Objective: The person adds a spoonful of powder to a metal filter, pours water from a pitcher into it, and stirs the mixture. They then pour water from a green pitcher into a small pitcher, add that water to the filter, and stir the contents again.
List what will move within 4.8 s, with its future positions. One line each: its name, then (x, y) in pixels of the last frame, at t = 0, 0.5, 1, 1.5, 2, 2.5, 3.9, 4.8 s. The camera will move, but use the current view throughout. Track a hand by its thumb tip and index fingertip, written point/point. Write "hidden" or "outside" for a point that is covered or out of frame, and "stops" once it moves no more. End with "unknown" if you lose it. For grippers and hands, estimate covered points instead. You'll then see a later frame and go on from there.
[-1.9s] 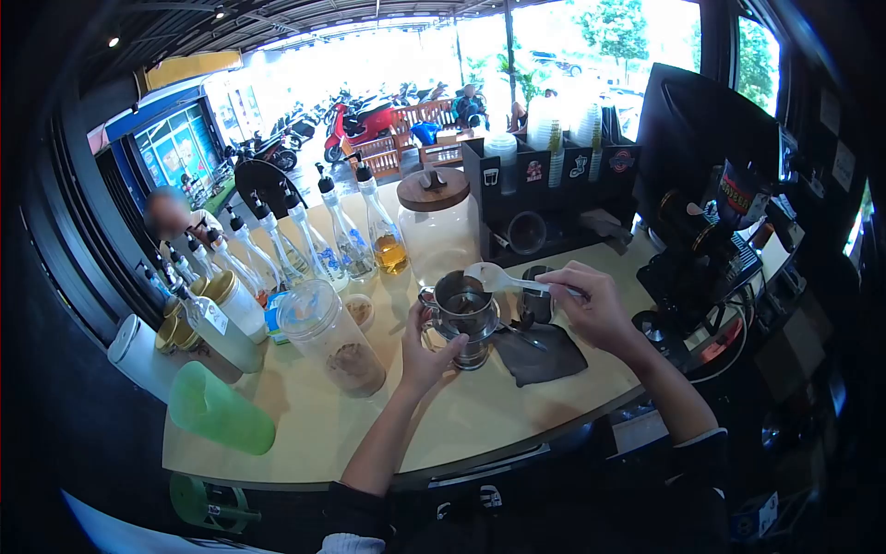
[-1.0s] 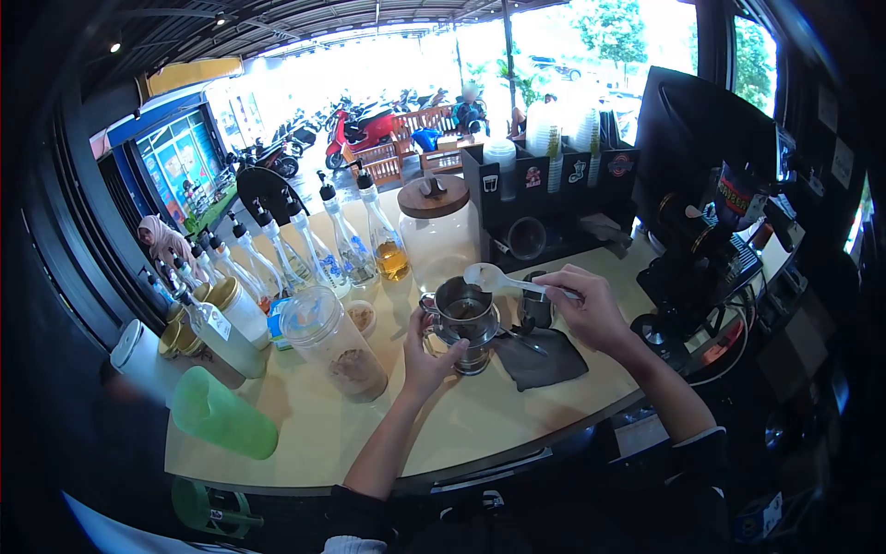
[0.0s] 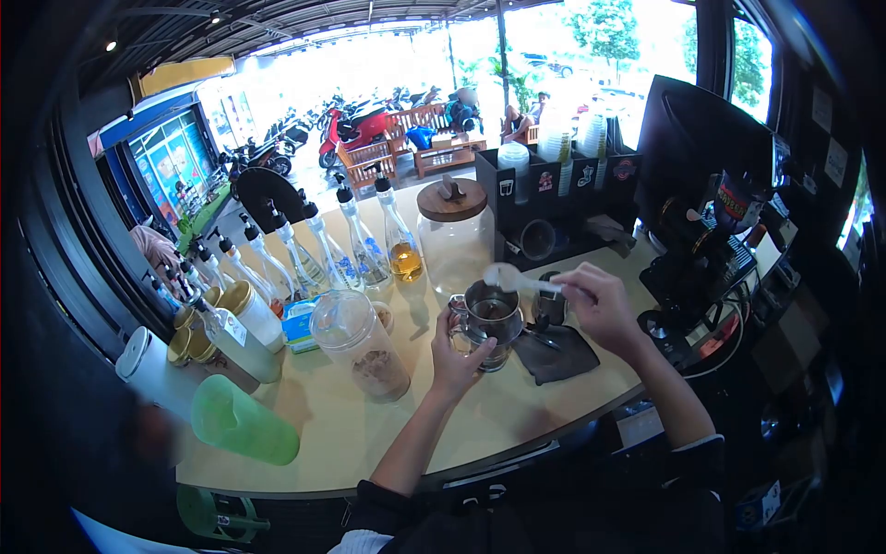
white plastic spoon: (521, 281) (465, 272) (348, 297) hidden hidden hidden hidden hidden
small steel pitcher: (548, 303) (548, 303) (548, 303) (548, 303) (555, 297) (544, 259) (519, 260) (520, 260)
right hand: (568, 282)/(558, 274) (523, 279)/(509, 267) (382, 312)/(363, 301) (585, 270)/(581, 258) (577, 285)/(577, 292) (566, 233)/(578, 240) (520, 240)/(538, 233) (521, 238)/(541, 234)

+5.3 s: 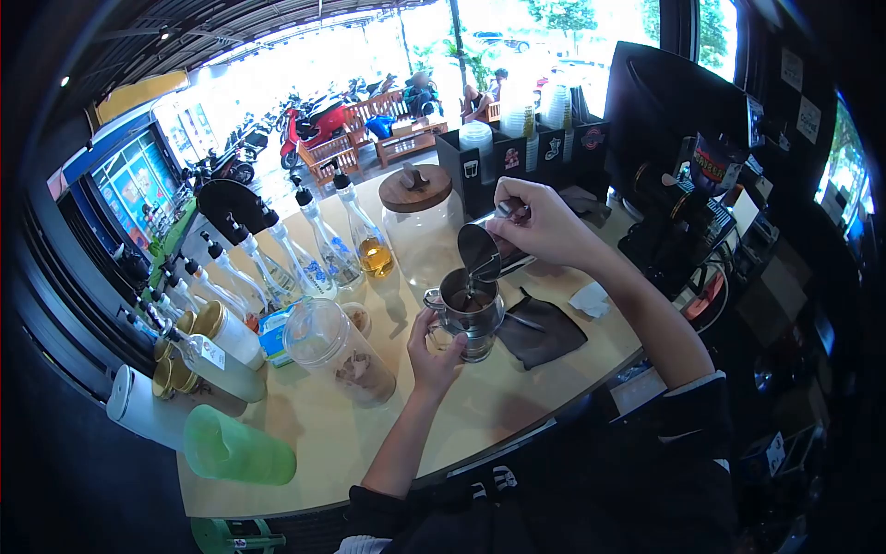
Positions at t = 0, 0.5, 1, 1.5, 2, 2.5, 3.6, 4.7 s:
small steel pitcher: (490, 248) (488, 251) (486, 249) (482, 243) (471, 273) (525, 265) (521, 258) (543, 255)
left hand: (466, 330)/(437, 301) (466, 330)/(438, 301) (467, 331)/(437, 300) (466, 330)/(437, 300) (484, 341)/(435, 298) (473, 339)/(417, 302) (450, 352)/(385, 319) (465, 340)/(405, 302)
right hand: (490, 220)/(512, 211) (487, 224)/(507, 214) (489, 220)/(510, 210) (496, 211)/(517, 204) (491, 215)/(515, 208) (471, 222)/(491, 207) (439, 237)/(453, 217) (516, 231)/(527, 236)

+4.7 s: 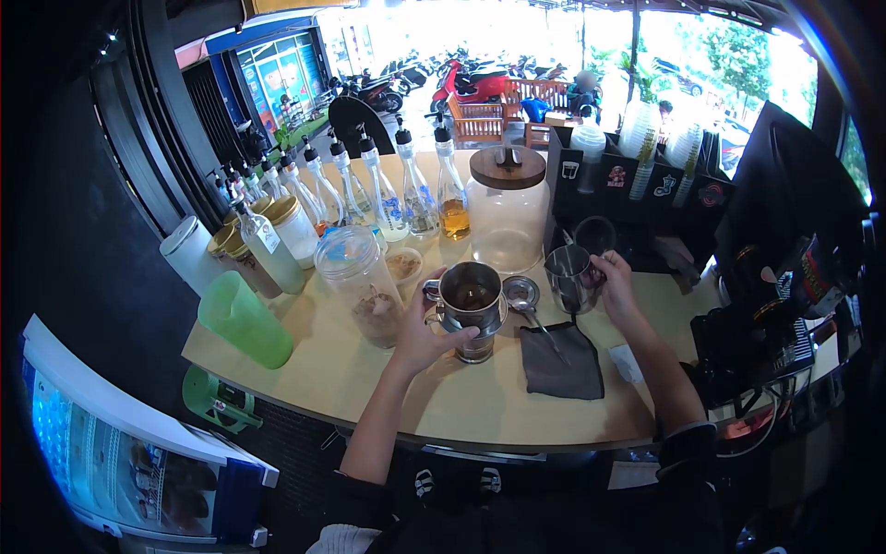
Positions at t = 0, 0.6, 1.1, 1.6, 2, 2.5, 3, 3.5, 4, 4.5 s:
metal spoon: (543, 331) (543, 331) (542, 310) (523, 284) (482, 280) (482, 284) (491, 283) stops
right hand: (590, 252)/(600, 262) (586, 290)/(597, 284) (562, 335)/(566, 328) (555, 281)/(556, 275) (496, 279)/(497, 272) (500, 296)/(496, 281) stops

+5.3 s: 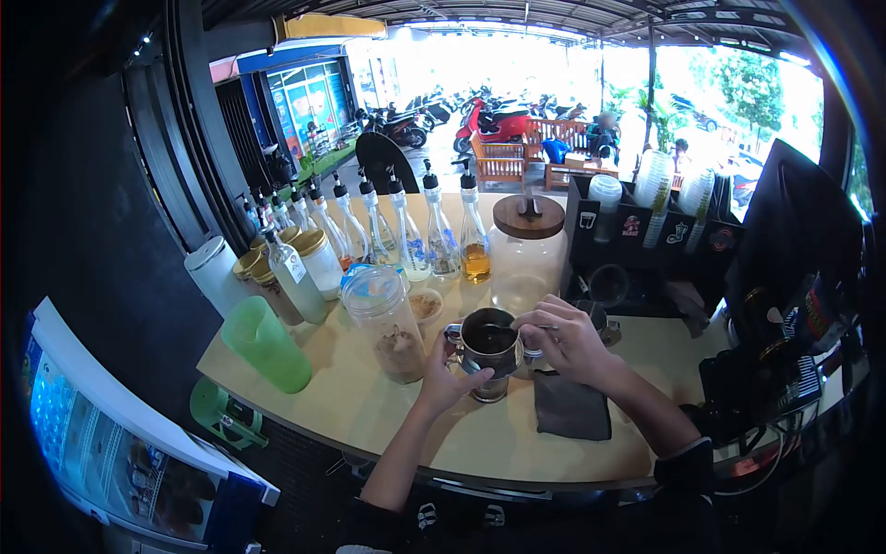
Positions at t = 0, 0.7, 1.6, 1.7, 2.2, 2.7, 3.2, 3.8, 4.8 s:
right hand: (524, 329)/(520, 327) (521, 332)/(518, 329) (522, 333)/(519, 328) (523, 332)/(521, 326) (517, 344)/(519, 335) (514, 345)/(515, 337) (515, 352)/(514, 339) (517, 355)/(509, 341) (523, 352)/(521, 340)

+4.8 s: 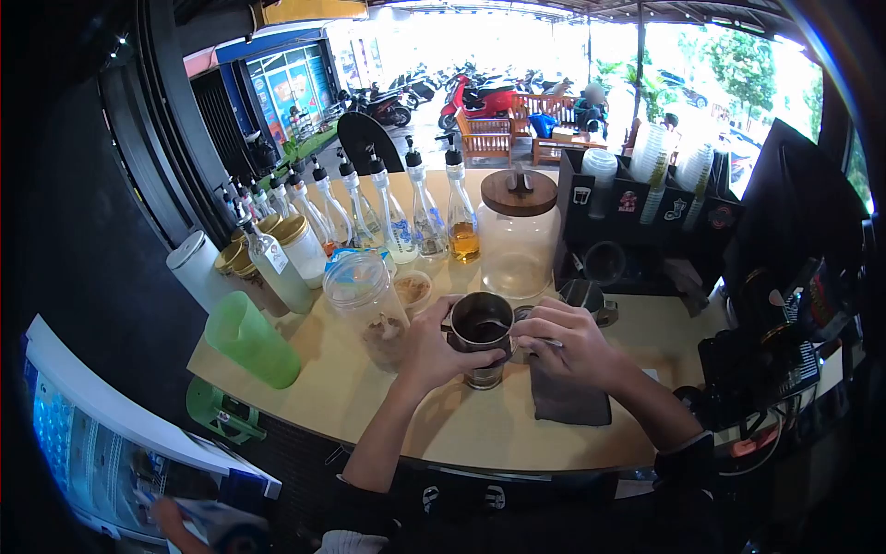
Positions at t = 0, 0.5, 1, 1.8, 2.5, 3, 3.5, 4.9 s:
metal spoon: (509, 330) (500, 333) (485, 330) (490, 327) stops
right hand: (519, 341)/(516, 329) (509, 343)/(507, 332) (492, 344)/(492, 334) (496, 339)/(501, 330) (491, 340)/(494, 329) (495, 334)/(498, 323) stops

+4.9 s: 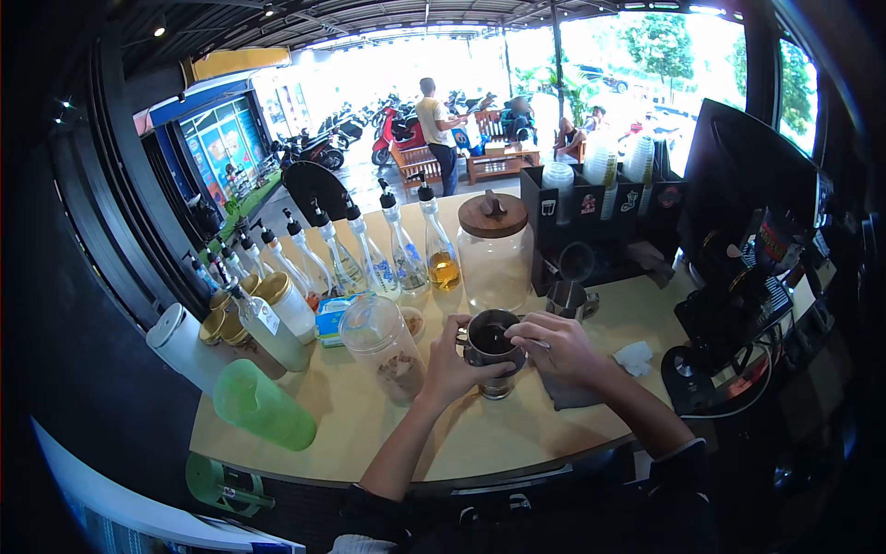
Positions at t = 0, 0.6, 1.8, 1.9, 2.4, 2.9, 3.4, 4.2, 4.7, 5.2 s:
metal spoon: (511, 334) (512, 338) (510, 340) (511, 331) (516, 330) (517, 341) (512, 341) (505, 353) (583, 305) (546, 373)
right hand: (513, 341)/(516, 331) (514, 342)/(518, 333) (513, 346)/(515, 338) (514, 335)/(516, 328) (519, 335)/(519, 329) (518, 350)/(520, 343) (519, 349)/(516, 336) (524, 366)/(512, 354) (596, 313)/(586, 303) (551, 370)/(537, 356)

